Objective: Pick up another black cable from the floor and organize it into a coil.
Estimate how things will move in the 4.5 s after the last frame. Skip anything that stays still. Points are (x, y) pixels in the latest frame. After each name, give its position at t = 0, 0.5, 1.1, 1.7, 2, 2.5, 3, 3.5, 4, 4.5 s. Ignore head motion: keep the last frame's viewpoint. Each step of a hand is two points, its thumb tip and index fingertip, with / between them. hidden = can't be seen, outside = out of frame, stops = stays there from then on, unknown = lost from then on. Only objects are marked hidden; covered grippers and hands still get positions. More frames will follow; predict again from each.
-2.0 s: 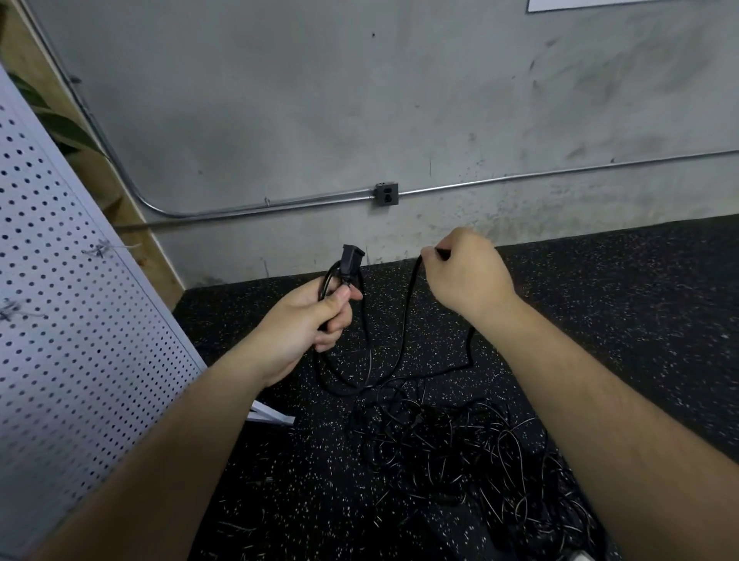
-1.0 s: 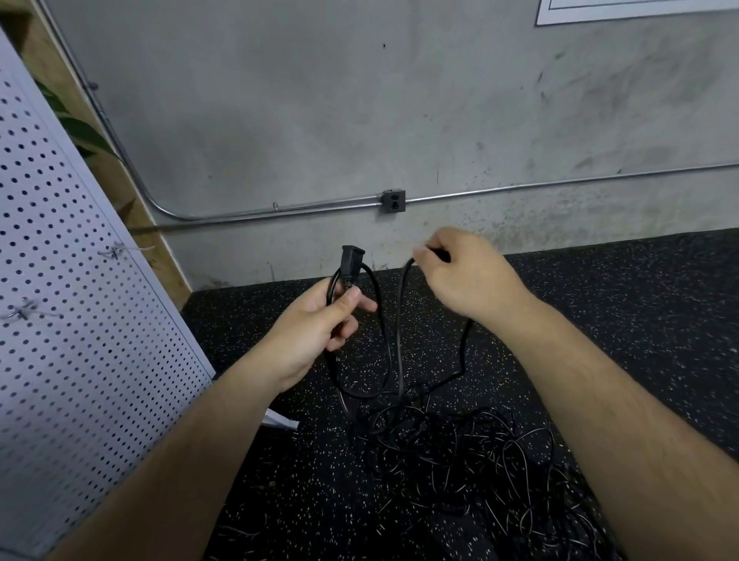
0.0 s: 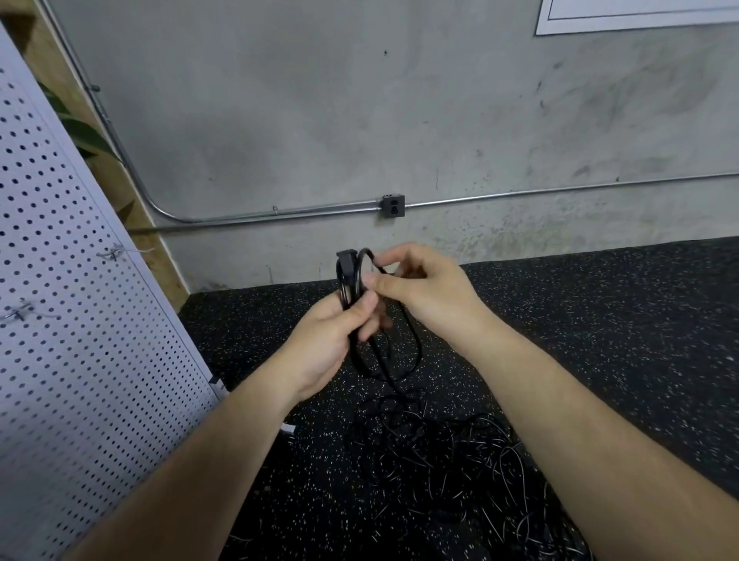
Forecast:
black power cable: (376, 322) (365, 324) (367, 316) (251, 277) (233, 286) (335, 309) (381, 318) (383, 324) (376, 273) (362, 282)
left hand: (379, 294)/(388, 300) (334, 272)/(336, 295) (344, 279)/(360, 302) (189, 228)/(206, 250) (190, 239)/(205, 263) (312, 280)/(325, 306) (367, 286)/(387, 305) (330, 260)/(355, 303) (330, 254)/(364, 279) (319, 250)/(336, 286)
right hand: (364, 277)/(375, 259) (366, 284)/(386, 317) (386, 262)/(387, 300) (375, 418)/(396, 442) (406, 340)/(423, 358) (382, 276)/(362, 277) (379, 241)/(379, 251) (371, 298)/(371, 309) (431, 215)/(421, 258) (407, 238)/(366, 276)

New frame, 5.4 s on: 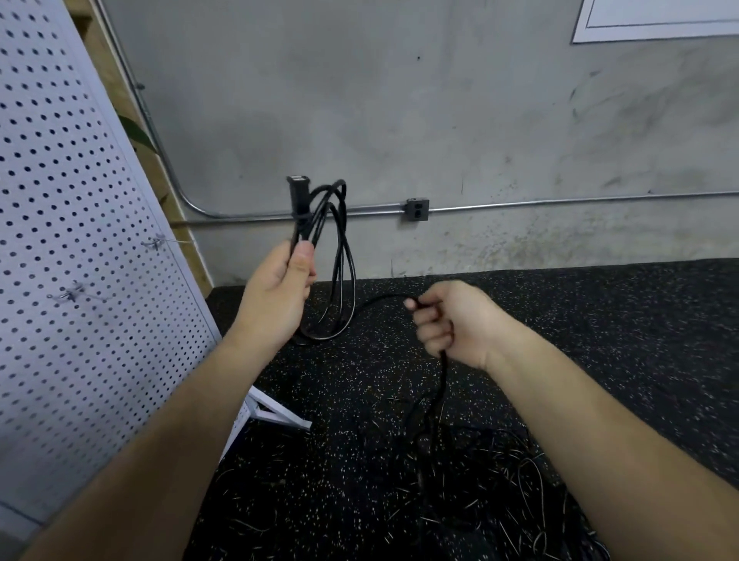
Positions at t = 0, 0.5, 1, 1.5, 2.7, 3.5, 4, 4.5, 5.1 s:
black power cable: (323, 264) (377, 282) (411, 307) (403, 306) (387, 319) (331, 261) (292, 259) (394, 325) (382, 310)
left hand: (305, 243)/(313, 274) (372, 273)/(386, 283) (376, 268)/(398, 304) (357, 251)/(365, 300) (381, 276)/(378, 312) (290, 231)/(293, 270) (281, 233)/(281, 258) (424, 311)/(419, 301) (390, 284)/(388, 280)
right hand: (419, 304)/(410, 307) (389, 261)/(380, 256) (412, 243)/(410, 227) (423, 267)/(420, 278) (386, 269)/(389, 285) (331, 421)/(327, 427) (410, 329)/(404, 341) (419, 295)/(413, 316) (414, 321)/(410, 272)

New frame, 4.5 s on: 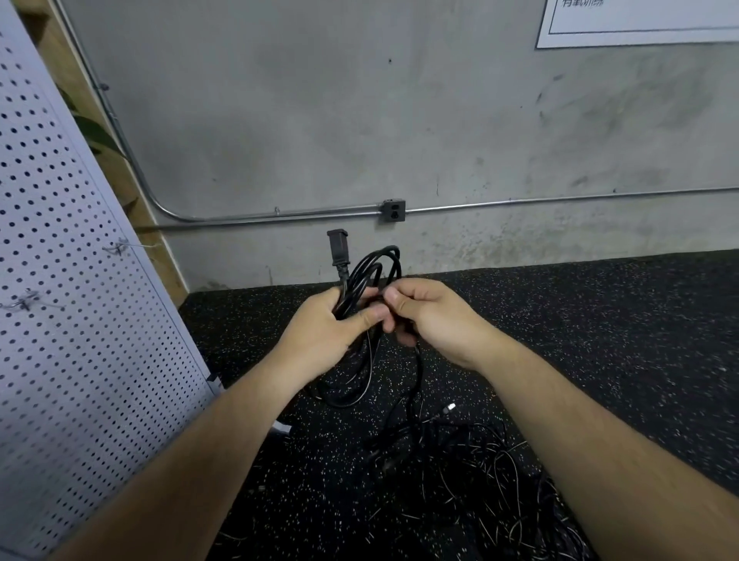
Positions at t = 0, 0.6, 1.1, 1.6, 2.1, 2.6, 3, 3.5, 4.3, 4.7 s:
black power cable: (360, 324) (349, 309) (237, 313) (315, 309) (288, 301) (354, 318) (375, 319) (370, 325) (372, 303) (354, 305)
left hand: (388, 309)/(385, 299) (355, 283)/(353, 280) (247, 282)/(252, 296) (314, 272)/(319, 289) (273, 253)/(285, 275) (356, 291)/(358, 313) (370, 288)/(389, 313) (366, 279)/(343, 312) (361, 279)/(363, 285) (321, 261)/(330, 290)
right hand: (384, 293)/(378, 314) (381, 319)/(376, 271) (499, 272)/(486, 282) (385, 327)/(381, 280) (423, 287)/(433, 307) (405, 264)/(386, 259) (378, 261)/(379, 259) (364, 309)/(361, 314) (404, 243)/(407, 282) (326, 309)/(357, 328)

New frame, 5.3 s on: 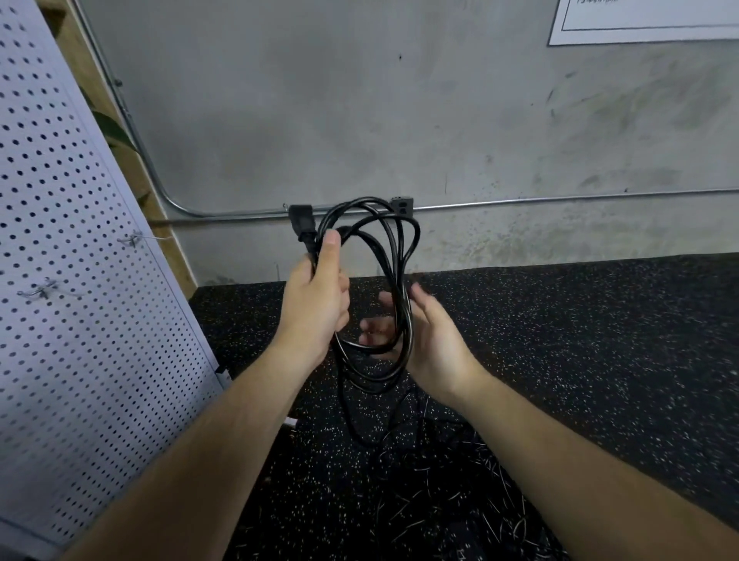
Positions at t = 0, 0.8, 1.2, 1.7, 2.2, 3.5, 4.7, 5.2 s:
black power cable: (367, 291) (284, 284) (315, 293) (356, 287) (383, 310) (368, 318) (406, 350) (386, 357)
left hand: (331, 232)/(339, 266) (235, 230)/(262, 260) (298, 249)/(306, 273) (357, 271)/(358, 276) (377, 275)/(385, 265) (343, 248)/(351, 286) (422, 342)/(417, 335) (394, 339)/(389, 348)
right hand: (404, 289)/(374, 299) (404, 349)/(420, 351) (427, 285)/(425, 305) (454, 287)/(452, 297) (386, 268)/(389, 238) (365, 315)/(372, 321) (444, 279)/(446, 259) (427, 272)/(397, 259)

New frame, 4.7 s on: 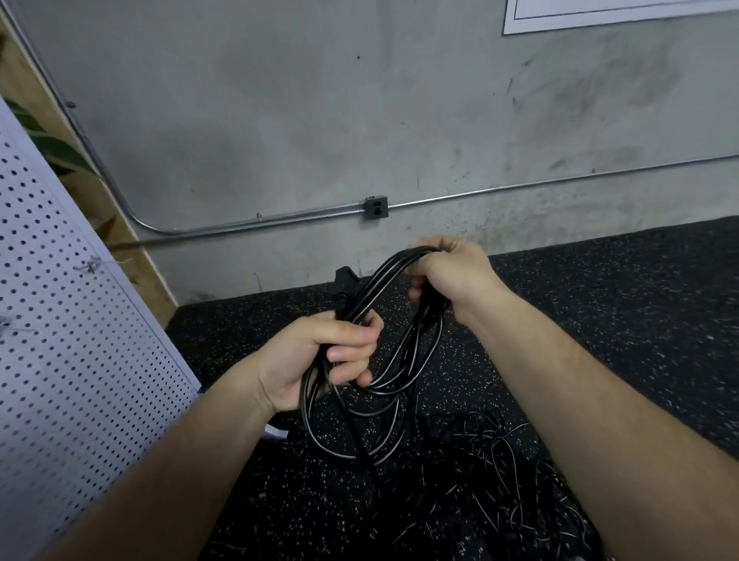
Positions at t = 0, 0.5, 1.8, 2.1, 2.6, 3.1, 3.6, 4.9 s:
black power cable: (372, 353) (349, 362) (353, 345) (363, 344) (377, 367) (365, 337) (264, 278) (321, 318)
left hand: (382, 343)/(377, 337) (356, 343)/(351, 353) (354, 335)/(345, 327) (358, 326)/(350, 328) (357, 305)/(374, 329) (342, 286)/(330, 309) (220, 233)/(223, 262) (316, 291)/(321, 297)
right hand: (408, 276)/(408, 257) (378, 272)/(354, 261) (382, 291)/(389, 278) (376, 287)/(394, 270) (365, 307)/(376, 304) (349, 286)/(369, 230) (305, 450)/(314, 464) (386, 276)/(381, 274)

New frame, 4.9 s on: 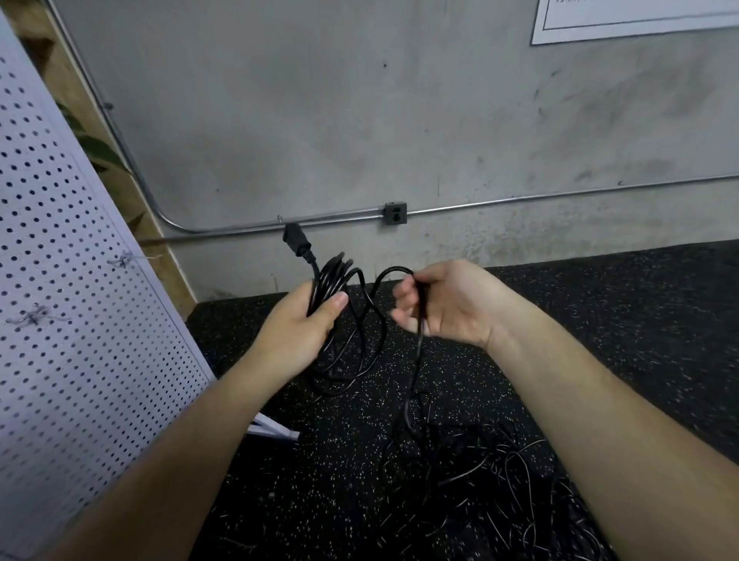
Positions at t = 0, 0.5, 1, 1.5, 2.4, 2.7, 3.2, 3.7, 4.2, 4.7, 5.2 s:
black power cable: (344, 322) (379, 337) (374, 325) (364, 314) (317, 301) (294, 308) (270, 292) (342, 311) (353, 325) (286, 297) (330, 313)
left hand: (340, 294)/(344, 300) (351, 271)/(364, 312) (357, 279)/(337, 309) (348, 268)/(352, 290) (275, 240)/(274, 271) (260, 242)/(262, 274) (242, 238)/(244, 266) (337, 268)/(334, 280) (364, 294)/(362, 280) (280, 264)/(276, 263) (322, 272)/(323, 272)
right hand: (410, 282)/(405, 280) (360, 268)/(372, 273) (368, 290)/(386, 307) (365, 276)/(375, 286) (316, 418)/(318, 433) (387, 372)/(414, 394) (435, 312)/(443, 320) (372, 269)/(359, 278) (368, 269)/(358, 286) (419, 331)/(426, 336) (338, 340)/(330, 353)

